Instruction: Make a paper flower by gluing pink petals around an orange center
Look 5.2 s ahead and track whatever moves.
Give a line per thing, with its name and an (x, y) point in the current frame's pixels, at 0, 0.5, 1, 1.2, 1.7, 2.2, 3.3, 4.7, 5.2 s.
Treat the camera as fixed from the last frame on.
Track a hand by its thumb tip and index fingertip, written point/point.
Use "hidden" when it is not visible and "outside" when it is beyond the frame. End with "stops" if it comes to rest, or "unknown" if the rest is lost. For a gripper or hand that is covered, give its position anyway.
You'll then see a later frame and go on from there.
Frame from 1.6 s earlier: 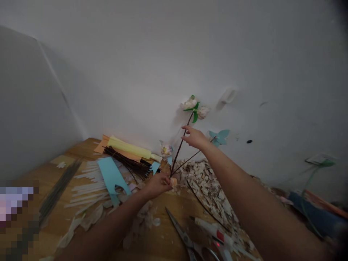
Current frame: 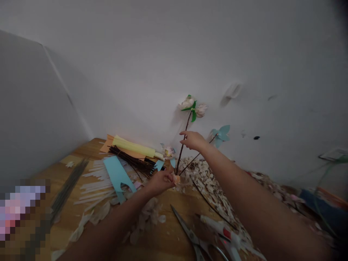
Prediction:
paper flower with orange center: (172, 190) (164, 210) outside outside outside outside outside outside outside
right hand: (179, 140)/(180, 136) (197, 174)/(194, 163) outside outside outside outside outside outside outside

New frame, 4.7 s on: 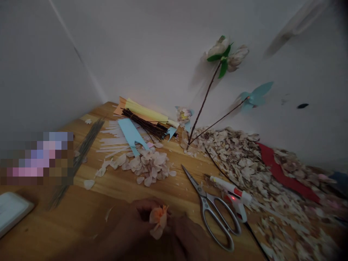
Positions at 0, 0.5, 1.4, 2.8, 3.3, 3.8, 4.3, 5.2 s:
paper flower with orange center: (158, 218) (158, 222) (163, 197) (171, 192) stops
left hand: (166, 229)/(165, 219) (168, 234)/(164, 224) (167, 213)/(166, 199) (141, 178)/(151, 173) (161, 183)/(168, 175) (148, 172)/(156, 165) (165, 177)/(161, 176) (164, 177)/(156, 174)
right hand: (171, 232)/(161, 226) (172, 235)/(160, 222) (176, 213)/(167, 207) (199, 200)/(196, 196) (183, 171)/(187, 171) (169, 173)/(168, 165) (164, 187)/(159, 184) (233, 204)/(235, 199)

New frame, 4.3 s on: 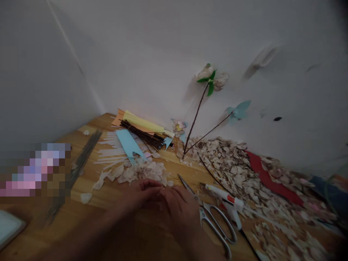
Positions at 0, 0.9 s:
right hand: (164, 197)/(159, 193) (228, 212)/(231, 207)

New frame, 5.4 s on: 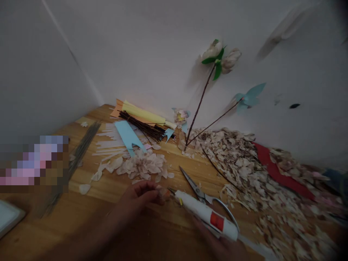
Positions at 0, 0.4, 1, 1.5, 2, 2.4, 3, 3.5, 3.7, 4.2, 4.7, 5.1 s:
paper flower with orange center: (166, 196) (166, 196) (166, 196) (166, 196) (166, 196) (166, 196) (182, 192) (185, 191) (175, 212) (169, 231) (170, 237) (171, 237)
white hot glue gun: (208, 215) (209, 217) (211, 215) (243, 193) (233, 191) stops
pale pink petal: (162, 191) (161, 191) (161, 191) (159, 187) (158, 187) (159, 189) (153, 180) (154, 182) (155, 187) (162, 204) (168, 217) (168, 220)
left hand: (161, 190)/(158, 191) (162, 191)/(159, 191) (162, 189)/(158, 191) (160, 186)/(154, 187) (158, 186)/(154, 187) (159, 189)/(155, 188) (151, 182)/(147, 181) (153, 185)/(149, 183) (154, 185)/(151, 185) (157, 203)/(161, 203) (159, 218)/(167, 220) (166, 226)/(170, 228)
right hand: (199, 226)/(197, 218) (198, 227)/(195, 220) (203, 219)/(202, 217) (231, 196)/(229, 196) (235, 208)/(244, 212) (192, 213)/(195, 216) (177, 195)/(188, 191) (183, 199)/(185, 190) (179, 209)/(184, 204) (177, 222)/(173, 226) (174, 229)/(177, 223) (173, 231)/(176, 223)

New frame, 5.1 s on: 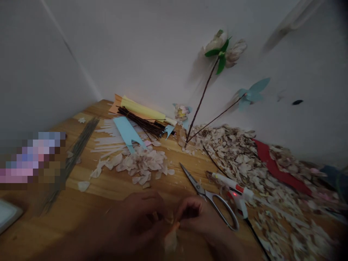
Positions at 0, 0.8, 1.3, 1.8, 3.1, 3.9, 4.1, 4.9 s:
paper flower with orange center: (172, 234) (173, 232) (180, 228) (185, 232) (178, 221) (171, 219) (168, 212) (176, 217)
pale pink petal: (169, 217) (170, 222) (175, 214) (177, 219) (174, 209) (168, 206) (166, 200) (173, 208)
left hand: (168, 223)/(172, 225) (168, 230)/(176, 229) (156, 218)/(168, 193) (155, 243)/(168, 193) (164, 223)/(168, 183) (171, 211)/(161, 176) (165, 210)/(156, 170) (171, 217)/(165, 181)
right hand: (174, 228)/(177, 219) (175, 226)/(177, 217) (185, 219)/(183, 211) (187, 225)/(186, 212) (182, 214)/(181, 207) (167, 222)/(166, 210) (172, 212)/(176, 200) (175, 206)/(185, 201)

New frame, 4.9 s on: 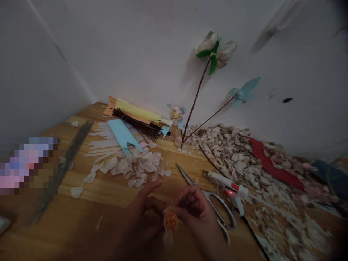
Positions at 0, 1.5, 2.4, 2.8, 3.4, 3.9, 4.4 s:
paper flower with orange center: (170, 220) (172, 222) (163, 207) (159, 194) (153, 198) (148, 189) (144, 181)
pale pink petal: (169, 211) (170, 212) (164, 196) (162, 188) (158, 190) (155, 182) hidden
left hand: (167, 220)/(161, 183) (167, 223)/(161, 191) (165, 211)/(153, 178) (165, 206)/(152, 175) (162, 206)/(150, 173) (157, 199)/(146, 165) (153, 187)/(141, 163)
right hand: (170, 208)/(181, 202) (173, 211)/(193, 205) (175, 195)/(183, 199) (167, 203)/(176, 201) (169, 201)/(173, 200) (165, 203)/(167, 201) (182, 192)/(180, 202)

